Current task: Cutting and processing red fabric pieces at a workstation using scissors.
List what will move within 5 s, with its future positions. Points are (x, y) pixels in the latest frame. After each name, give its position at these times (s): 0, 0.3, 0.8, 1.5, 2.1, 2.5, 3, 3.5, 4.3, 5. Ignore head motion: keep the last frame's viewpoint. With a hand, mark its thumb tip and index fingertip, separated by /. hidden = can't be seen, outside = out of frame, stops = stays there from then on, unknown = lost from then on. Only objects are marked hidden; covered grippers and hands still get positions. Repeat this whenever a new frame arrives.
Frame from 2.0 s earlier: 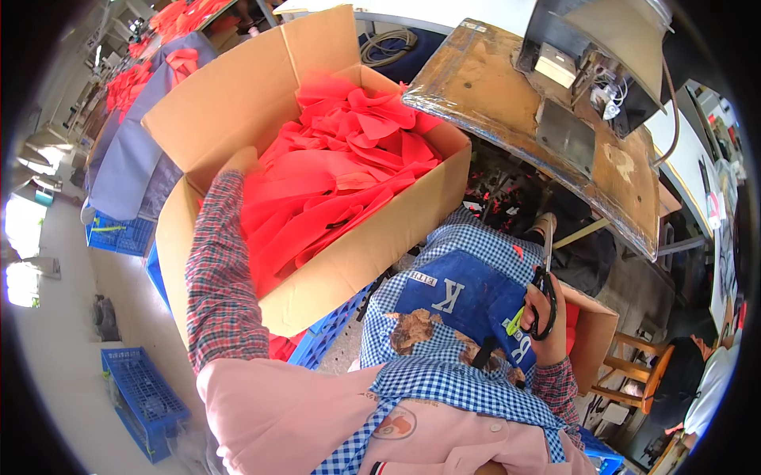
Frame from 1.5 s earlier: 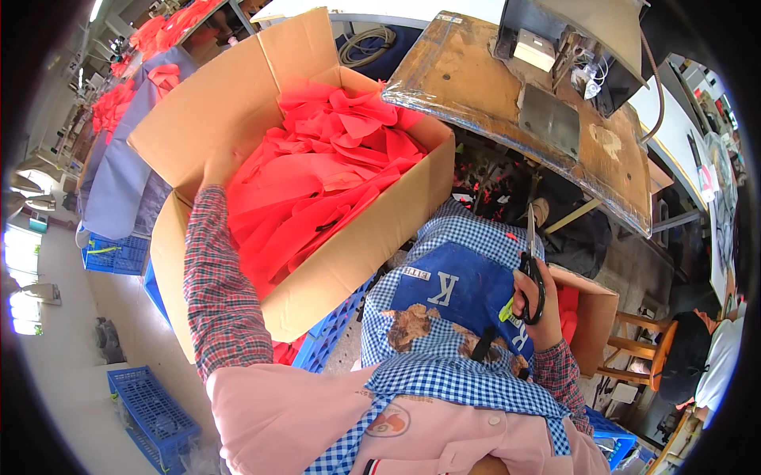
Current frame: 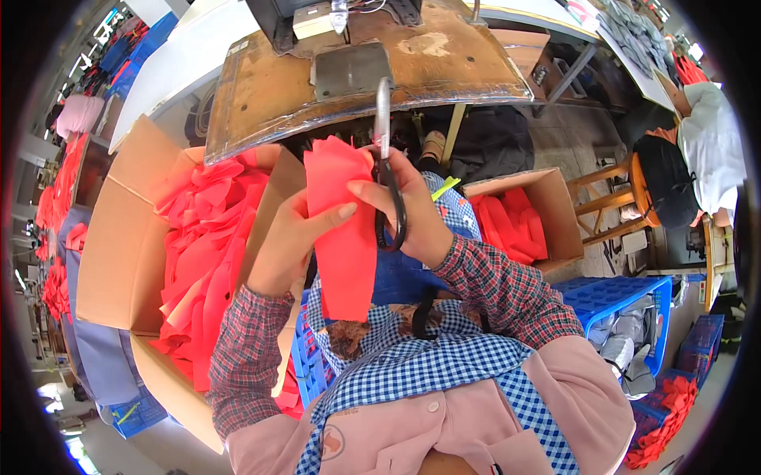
black-handled scissors: (384, 170) (386, 164) (377, 213) (376, 218) (386, 220) (408, 202) (432, 208) stops
red fabric piece: (341, 223) (342, 235) (321, 227) (321, 234) (330, 241) (300, 205) (290, 85) (302, 68) (327, 142) hidden
left hand: (349, 209)/(341, 183) (339, 218)/(337, 197) (316, 206)/(312, 186) (320, 209)/(317, 192) (335, 218)/(335, 201) (300, 176)/(302, 163) (295, 55)/(304, 47) (314, 42)/(322, 38) (354, 111)/(366, 103) (245, 214)/(242, 202)
right hand: (355, 187)/(359, 152) (363, 179)/(363, 154) (359, 222)/(356, 213) (358, 225)/(355, 221) (367, 227)/(372, 232) (393, 198)/(389, 215) (428, 196)/(414, 206) (428, 198)/(415, 206) (421, 202)/(410, 208) (419, 199)/(409, 204)

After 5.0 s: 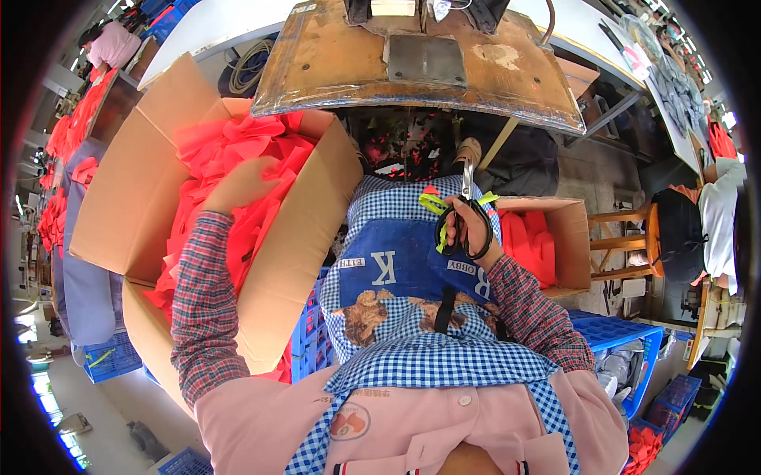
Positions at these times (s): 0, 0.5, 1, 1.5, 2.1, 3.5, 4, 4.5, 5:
black-handled scissors: (466, 211) (465, 211) (479, 230) (456, 204) (476, 184) (442, 210) (446, 213) (460, 209) (463, 214)
red fabric piece: hidden (263, 127) (423, 168) (408, 201) (408, 219) (390, 201) (392, 211) (352, 114) (370, 41)
left hand: (279, 176)/(276, 163) (213, 137)/(215, 126) (355, 208)/(388, 182) (411, 190)/(418, 180) (415, 212)/(417, 200) (396, 190)/(398, 176) (401, 200)/(403, 189) (359, 94)/(366, 85) (382, 27)/(389, 24)
right hand: (457, 200)/(445, 203) (455, 202)/(446, 203) (468, 182)/(430, 185) (427, 215)/(432, 182) (456, 180)/(452, 164) (429, 210)/(424, 217) (432, 213)/(431, 219) (457, 198)/(441, 214) (461, 201)/(445, 216)

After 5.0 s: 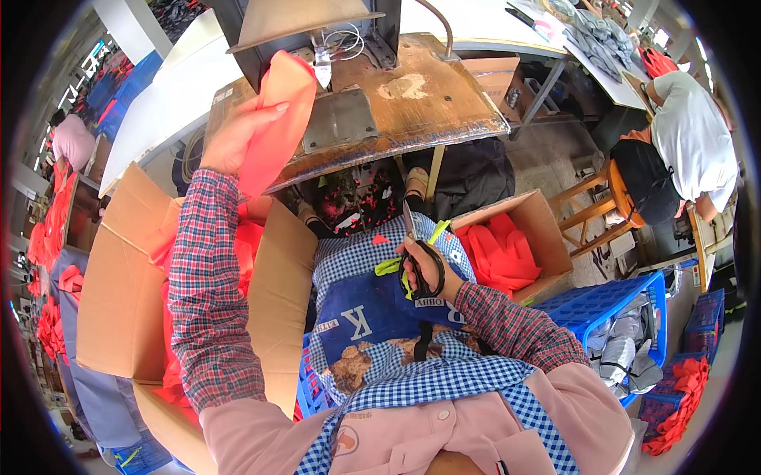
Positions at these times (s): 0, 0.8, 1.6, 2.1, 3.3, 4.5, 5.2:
black-handled scissors: (415, 249) (410, 250) (409, 248) (421, 247) (425, 246) (408, 253) (385, 256)
red fabric piece: (278, 121) (306, 186) hidden hidden hidden hidden hidden
red fabric piece: hidden hidden hidden hidden hidden (235, 232) (352, 283)
left hand: (283, 106)/(291, 98) (310, 176)/(318, 161) (303, 397)/(306, 381) (325, 466)/(323, 455) (345, 458)/(345, 454) (222, 267)/(220, 255) (362, 279)/(351, 258)
right hand: (408, 239)/(400, 256) (399, 243)/(389, 257) (397, 243)/(386, 254) (413, 239)/(402, 248) (417, 239)/(405, 247) (400, 244)/(386, 257) (368, 282)/(361, 250)

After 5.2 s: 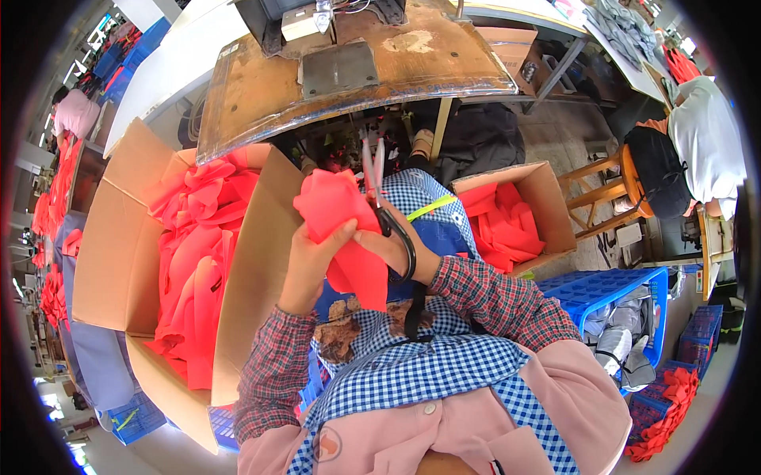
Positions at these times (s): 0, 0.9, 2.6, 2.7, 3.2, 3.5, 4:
black-handled scissors: (378, 208) (380, 214) (395, 228) (406, 210) (419, 212) stops
red fabric piece: (342, 234) (319, 239) (318, 240) (295, 214) (251, 105) (266, 90) (275, 91)
left hand: (352, 229)/(344, 209) (322, 220)/(322, 205) (327, 225)/(329, 211) (298, 193)/(299, 175) (267, 65)/(275, 72) (285, 48)/(296, 57) (297, 49)/(302, 58)
right hand: (358, 233)/(354, 200) (368, 225)/(361, 215) (379, 232)/(381, 240) (393, 204)/(387, 221) (412, 200)/(401, 219) (411, 205)/(402, 218) (413, 207)/(404, 218)

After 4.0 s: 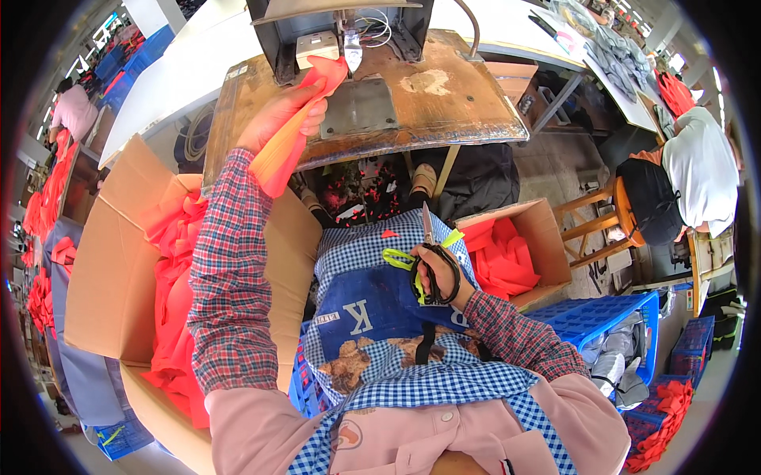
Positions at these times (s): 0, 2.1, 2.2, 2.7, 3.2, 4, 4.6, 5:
black-handled scissors: (432, 253) (427, 249) (420, 244) (422, 225) (393, 263) (394, 267) (405, 269) (428, 245)
red fabric piece: hidden (223, 261) (300, 290) (379, 291) (344, 271) (344, 282) (331, 263) (272, 141)
left hand: (322, 83)/(325, 93) (191, 242)/(199, 230) (266, 255)/(275, 238) (382, 270)/(384, 258) (344, 250)/(341, 238) (348, 262)/(347, 248) (330, 237)/(334, 223) (275, 115)/(282, 103)
right hand: (423, 248)/(412, 258) (402, 263)/(400, 243) (391, 264)/(384, 228) (396, 238)/(398, 218) (377, 275)/(377, 258) (381, 277)/(377, 270) (389, 273)/(387, 278) (423, 233)/(411, 248)

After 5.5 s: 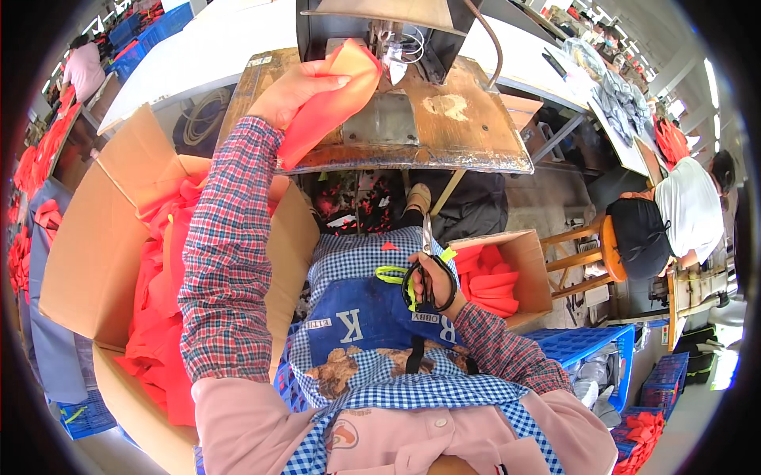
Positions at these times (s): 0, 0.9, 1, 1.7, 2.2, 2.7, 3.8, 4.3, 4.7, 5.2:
black-handled scissors: (427, 264) (426, 262) (426, 263) (434, 259) (429, 260) (421, 241) (388, 284) (390, 284) (391, 287) (402, 287)
red fabric piece: (331, 102) (334, 105) (335, 107) (508, 272) hidden hidden hidden hidden hidden hidden
red fabric piece: hidden hidden hidden hidden (163, 220) (352, 280) (343, 286) (342, 286) (339, 289) (331, 284)
left hand: (347, 81)/(352, 73) (352, 87)/(360, 79) (353, 89)/(359, 82) (447, 230)/(438, 210) (174, 237)/(164, 232) (356, 283)/(355, 260) (349, 267)/(349, 248) (349, 269)/(349, 250) (351, 276)/(350, 258) (342, 264)/(342, 247)
right hand: (423, 254)/(409, 262) (420, 256)/(407, 262) (420, 257)/(406, 262) (427, 253)/(414, 257) (418, 257)/(408, 259) (396, 247)/(392, 228) (372, 290)/(369, 277) (375, 293)/(371, 285) (374, 292)/(374, 286) (389, 287)/(383, 300)

